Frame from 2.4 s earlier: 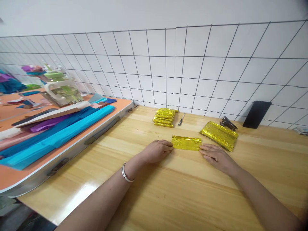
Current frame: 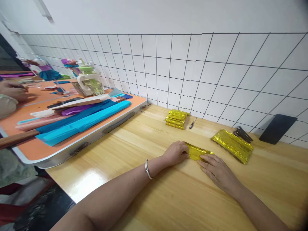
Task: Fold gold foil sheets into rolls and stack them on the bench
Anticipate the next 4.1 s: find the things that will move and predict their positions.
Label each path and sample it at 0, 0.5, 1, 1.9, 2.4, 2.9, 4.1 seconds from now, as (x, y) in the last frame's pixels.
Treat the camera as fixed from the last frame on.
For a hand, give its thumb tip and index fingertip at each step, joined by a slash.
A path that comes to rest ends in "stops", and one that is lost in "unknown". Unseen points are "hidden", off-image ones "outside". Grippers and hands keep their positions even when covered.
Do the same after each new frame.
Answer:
left hand: (189, 155)/(187, 155) (185, 154)/(182, 148) (180, 153)/(181, 148) (184, 155)/(185, 139) (184, 155)/(187, 140) (184, 155)/(188, 145) (187, 161)/(191, 158)
right hand: (205, 170)/(198, 163) (212, 169)/(206, 166) (212, 169)/(208, 166) (212, 162)/(211, 149) (210, 159)/(212, 147) (213, 160)/(210, 156) (212, 167)/(208, 166)

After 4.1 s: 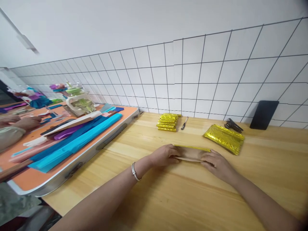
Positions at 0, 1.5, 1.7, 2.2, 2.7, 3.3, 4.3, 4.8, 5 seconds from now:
left hand: (178, 162)/(182, 158) (181, 154)/(180, 154) (186, 164)/(189, 159) (189, 169)/(192, 159) (190, 169)/(192, 159) (190, 170)/(193, 160) (192, 172)/(195, 159) (179, 176)/(185, 159) (183, 174)/(187, 157)
right hand: (203, 163)/(200, 163) (200, 155)/(203, 156) (201, 155)/(202, 156) (201, 155)/(202, 157) (205, 156)/(210, 158) (207, 157)/(211, 160) (201, 166)/(192, 159) (217, 170)/(205, 161) (216, 168)/(204, 160)

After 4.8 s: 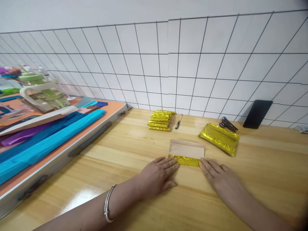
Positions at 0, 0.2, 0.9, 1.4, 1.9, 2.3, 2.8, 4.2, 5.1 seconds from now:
left hand: (175, 187)/(181, 166) (179, 184)/(183, 163) (178, 180)/(182, 165) (166, 170)/(172, 164) (167, 170)/(171, 164) (166, 170)/(171, 165) (182, 190)/(187, 169) (178, 190)/(178, 163) (178, 189)/(179, 164)
right hand: (214, 175)/(201, 164) (213, 173)/(200, 164) (211, 175)/(197, 166) (221, 177)/(204, 167) (222, 177)/(205, 168) (222, 178)/(205, 167) (221, 177)/(205, 168) (200, 175)/(195, 162) (198, 182)/(194, 162)

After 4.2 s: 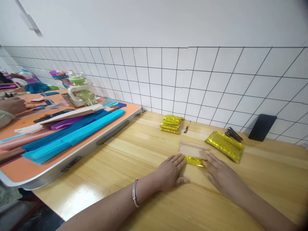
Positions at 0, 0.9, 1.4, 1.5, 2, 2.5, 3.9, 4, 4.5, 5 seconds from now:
gold foil sheet with tan backing: (194, 155) (194, 155) (200, 167) (200, 169) (195, 161) (198, 162) (190, 167) stops
left hand: (187, 182)/(188, 160) (187, 182)/(188, 161) (191, 171)/(189, 157) (192, 171)/(191, 155) (192, 161)/(197, 158) (195, 167)/(199, 163) (182, 176)/(183, 173) (181, 172)/(183, 171) (179, 169)/(178, 170) (179, 167)/(184, 162)
right hand: (207, 173)/(202, 162) (204, 181)/(201, 163) (200, 219)/(191, 192) (202, 230)/(191, 208) (220, 170)/(211, 158) (214, 170)/(208, 168) (208, 177)/(205, 176) (207, 174)/(203, 174) (204, 167)/(207, 172) (202, 167)/(205, 171)

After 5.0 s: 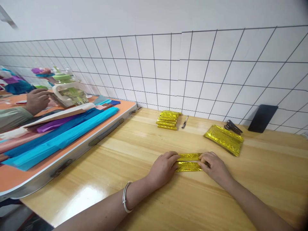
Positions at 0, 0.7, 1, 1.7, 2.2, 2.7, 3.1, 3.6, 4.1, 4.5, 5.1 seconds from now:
left hand: (177, 164)/(181, 159) (179, 170)/(184, 166) (178, 170)/(184, 166) (179, 170)/(185, 164) (179, 171)/(184, 166) (187, 169)/(189, 165) (199, 188)/(191, 160) (198, 185)/(194, 163) (198, 191)/(194, 164) (198, 190)/(193, 162) (195, 177)/(193, 154)
right hand: (201, 162)/(204, 166) (200, 162)/(201, 164) (201, 162)/(196, 159) (201, 162)/(196, 161) (200, 162)/(196, 161) (201, 163)/(197, 162) (201, 163)/(196, 161) (201, 163)/(197, 162) (202, 163)/(199, 162) (206, 159)/(201, 156) (185, 166)/(182, 150)

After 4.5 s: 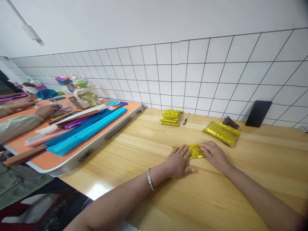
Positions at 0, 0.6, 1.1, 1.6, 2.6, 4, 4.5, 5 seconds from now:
gold foil sheet with tan backing: (189, 152) (188, 146) (184, 146) (182, 148) (184, 150) (184, 155) (188, 157) (187, 156)
left hand: (195, 171)/(192, 151) (194, 162)/(192, 145) (180, 167)/(182, 148) (176, 170)/(180, 154) (178, 179)/(182, 162) (180, 165)/(181, 164) (196, 172)/(194, 150) (184, 181)/(192, 160)
right hand: (204, 148)/(199, 146) (185, 154)/(182, 141) (189, 156)/(188, 141) (192, 158)/(187, 142) (180, 152)/(178, 143) (191, 147)/(188, 137) stops

